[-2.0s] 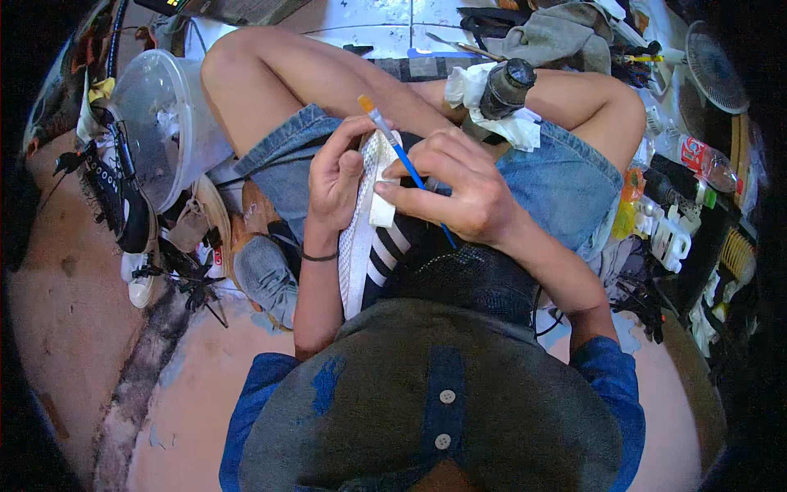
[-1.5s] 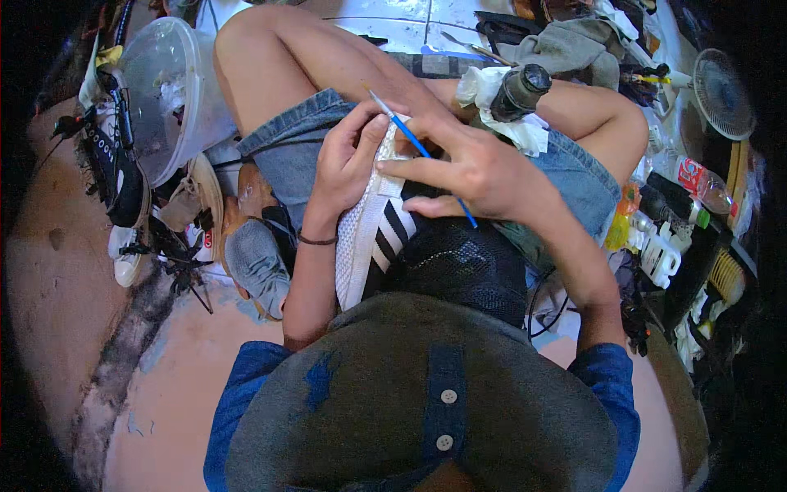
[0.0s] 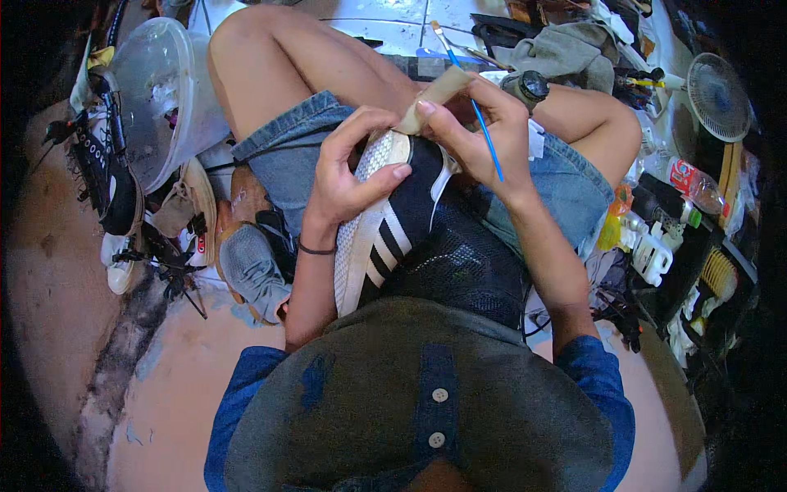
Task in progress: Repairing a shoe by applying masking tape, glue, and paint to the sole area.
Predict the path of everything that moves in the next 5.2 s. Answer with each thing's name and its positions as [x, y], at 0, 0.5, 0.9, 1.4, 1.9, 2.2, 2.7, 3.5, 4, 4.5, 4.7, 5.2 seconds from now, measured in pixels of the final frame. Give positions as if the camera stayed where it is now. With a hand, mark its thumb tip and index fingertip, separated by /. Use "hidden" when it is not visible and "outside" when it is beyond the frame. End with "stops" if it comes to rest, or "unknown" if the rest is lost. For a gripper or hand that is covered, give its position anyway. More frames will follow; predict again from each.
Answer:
blue paintbrush: [471, 105] [455, 99] [455, 118] [454, 124] [442, 86] [447, 91] [454, 120] [498, 106] [517, 101] [532, 108] [523, 104] [593, 112]
dark bottle with white tissue: [525, 91] [525, 91] [525, 91] [525, 91] [525, 91] [525, 91] [525, 91] [508, 102] [508, 118] [524, 117] [512, 144] [605, 126]
cream tape strip: [430, 101] [411, 92] [419, 104] [419, 117] [397, 91] [395, 121] [393, 120] [387, 126] [384, 127] [388, 126] stops
left hand: [405, 169]/[395, 129] [394, 165]/[391, 124] [391, 169]/[391, 124] [392, 169]/[395, 127] [393, 161]/[388, 123] [394, 162]/[398, 124] [387, 162]/[390, 122] [382, 164]/[388, 126] [380, 165]/[385, 126] [385, 164]/[391, 127] stops
right hand: [424, 111]/[431, 102] [406, 108]/[418, 102] [407, 128]/[426, 120] [410, 137]/[416, 122] [391, 95]/[404, 86] [397, 105]/[421, 82] [418, 130]/[424, 107] [495, 129]/[513, 84] [489, 143]/[500, 102] [496, 143]/[510, 112] [496, 149]/[511, 112] [538, 131]/[581, 93]

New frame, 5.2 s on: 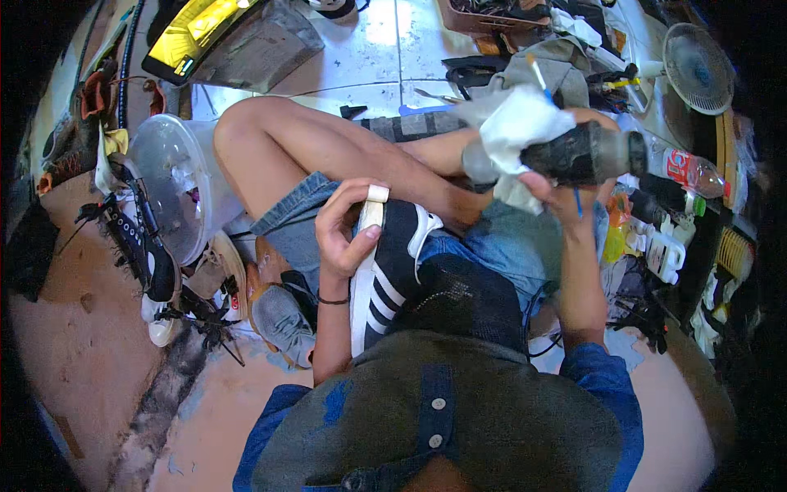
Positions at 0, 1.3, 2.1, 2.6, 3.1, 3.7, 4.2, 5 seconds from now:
black sneaker with white stripes: [385, 271] [384, 282] [384, 279] [391, 288] [392, 282] [392, 270] stops
blue paintbrush: [559, 141] [550, 182] [517, 186] [509, 180] [565, 169] [425, 60] [474, 52] [558, 182]
dark bottle with white tissue: [572, 154] [545, 141] [496, 152] [493, 144] [568, 127] [408, 59] stops
cream tape strip: [378, 194] [379, 202] [391, 201] [402, 207] [399, 207] [386, 197] [381, 198] [374, 196]
left hand: [377, 230]/[381, 194] [380, 236]/[381, 201] [393, 236]/[389, 202] [401, 243]/[398, 210] [400, 243]/[397, 210] [384, 232]/[386, 197] [381, 232]/[384, 198] [375, 231]/[378, 196]
right hand: [508, 175]/[546, 125] [511, 163]/[524, 122] [473, 173]/[484, 145] [468, 168]/[483, 141] [526, 133]/[536, 114] [399, 80]/[403, 52] [440, 75]/[440, 42] [549, 176]/[540, 154]

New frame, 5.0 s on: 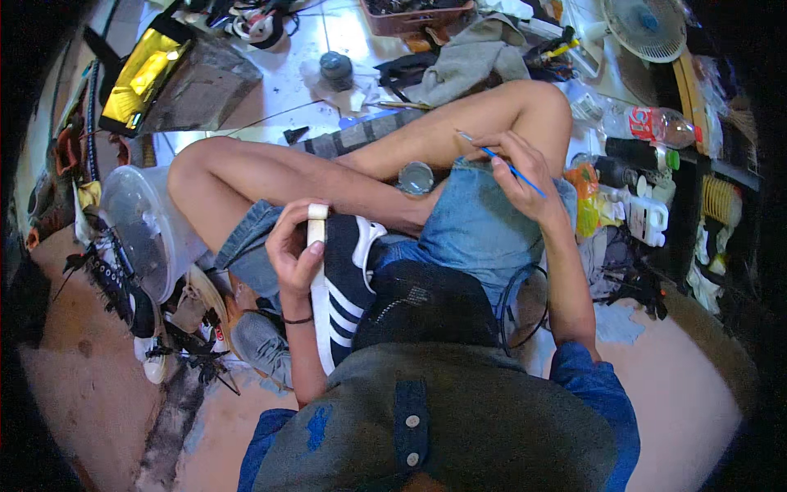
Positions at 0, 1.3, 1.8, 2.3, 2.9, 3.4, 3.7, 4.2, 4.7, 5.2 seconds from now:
blue paintbrush: [504, 164] [520, 119] [459, 136] [533, 135] [562, 157] [545, 128] [551, 121] [553, 111] stops
left hand: [321, 245]/[322, 210] [319, 245]/[321, 209] [327, 243]/[327, 211] [335, 241]/[331, 211] stops
right hand: [494, 159]/[481, 139] [478, 130]/[473, 125] [509, 154]/[510, 139] [585, 151]/[585, 143] [581, 152]/[578, 143] [580, 153]/[580, 147] [579, 150]/[581, 151] [569, 149]/[572, 151] [571, 150]/[575, 155] [576, 150]/[578, 152]

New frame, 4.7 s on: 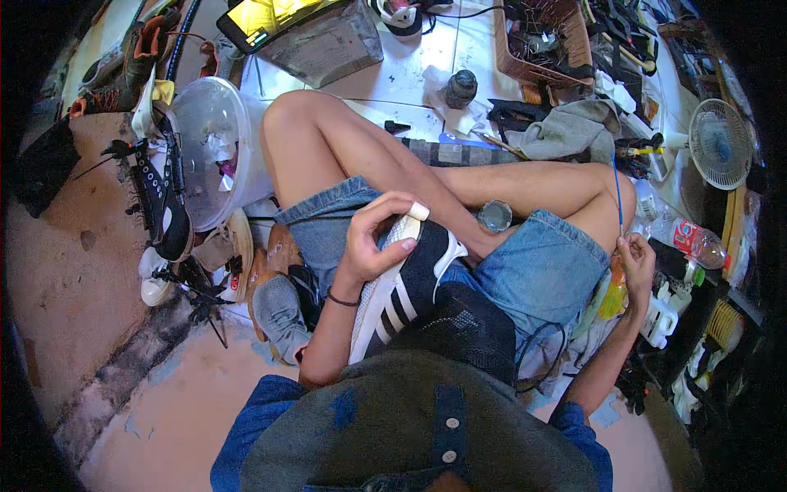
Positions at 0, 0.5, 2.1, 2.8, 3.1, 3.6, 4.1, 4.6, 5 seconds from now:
blue paintbrush: [619, 200] [622, 202] [619, 226] [618, 254] [615, 246] [617, 248] [623, 242] [636, 215] [609, 231]
left hand: [414, 244]/[418, 214] [414, 244]/[418, 214] [398, 239]/[407, 208] stops
right hand: [621, 239]/[622, 245] [624, 240]/[625, 243] [612, 263]/[621, 272] [620, 280]/[630, 269] [614, 263]/[621, 242] [629, 257]/[625, 245] [632, 255]/[635, 237] [630, 226]/[634, 212] [594, 259]/[600, 216]

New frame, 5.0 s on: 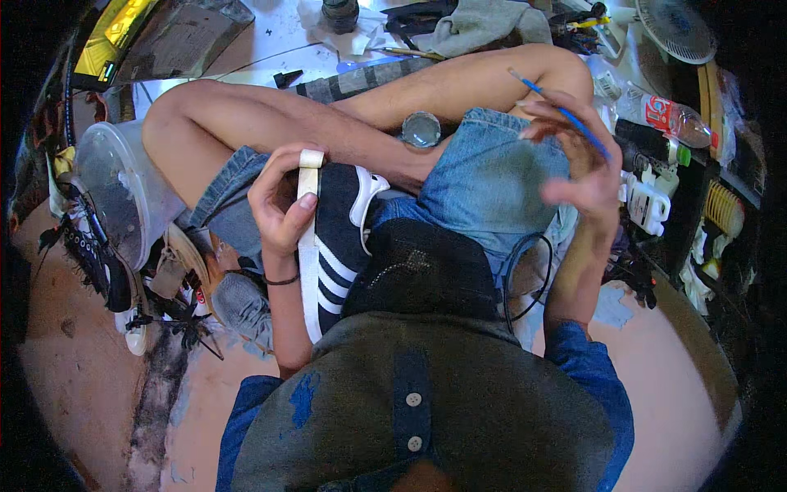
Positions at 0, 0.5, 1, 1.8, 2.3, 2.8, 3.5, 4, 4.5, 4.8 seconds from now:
black sneaker with white stripes: [332, 244] [329, 244] [330, 240] [326, 237] [331, 245] [334, 243] [313, 238] [321, 209] [322, 211] [306, 196]
blue paintbrush: [563, 113] [554, 107] [462, 103] [429, 108] [470, 113] [483, 113] [543, 139] [530, 142] [370, 130] [341, 126]
cream tape strip: [311, 159] [312, 161] [314, 158] [308, 156] [330, 160] [327, 158] [277, 151] [275, 113] [286, 120] [286, 120]
left hand: [314, 198]/[317, 159] [314, 199]/[318, 160] [316, 195]/[320, 157] [311, 194]/[315, 154] [335, 200]/[332, 166] [332, 196]/[329, 163] [266, 181]/[284, 150] [261, 134]/[278, 114] [264, 134]/[287, 122] [264, 131]/[289, 120]
right hand: [552, 152]/[545, 97] [512, 98]/[484, 102] [442, 117]/[453, 112] [418, 132]/[430, 118] [457, 113]/[473, 115] [457, 115]/[475, 119] [561, 132]/[532, 133] [536, 138]/[517, 137] [313, 150]/[328, 124] [296, 152]/[309, 117]

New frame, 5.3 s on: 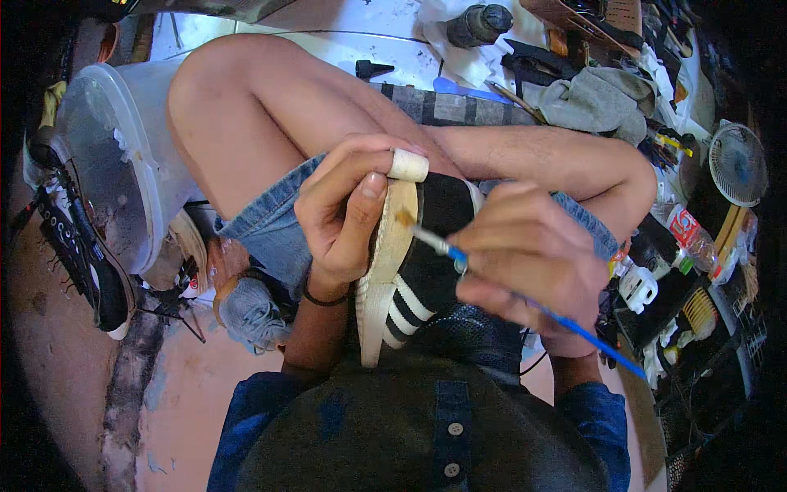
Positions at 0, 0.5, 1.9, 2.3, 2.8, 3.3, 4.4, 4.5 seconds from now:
blue paintbrush: [516, 293] [517, 305] [475, 322] [483, 357] [494, 324] [473, 347] [586, 234] [590, 227]
right hand: [440, 294]/[473, 255] [442, 301]/[468, 275] [424, 319]/[435, 306] [422, 355]/[429, 341] [416, 339]/[428, 332] [426, 342]/[442, 335] [588, 236]/[582, 227] [592, 224]/[584, 220]

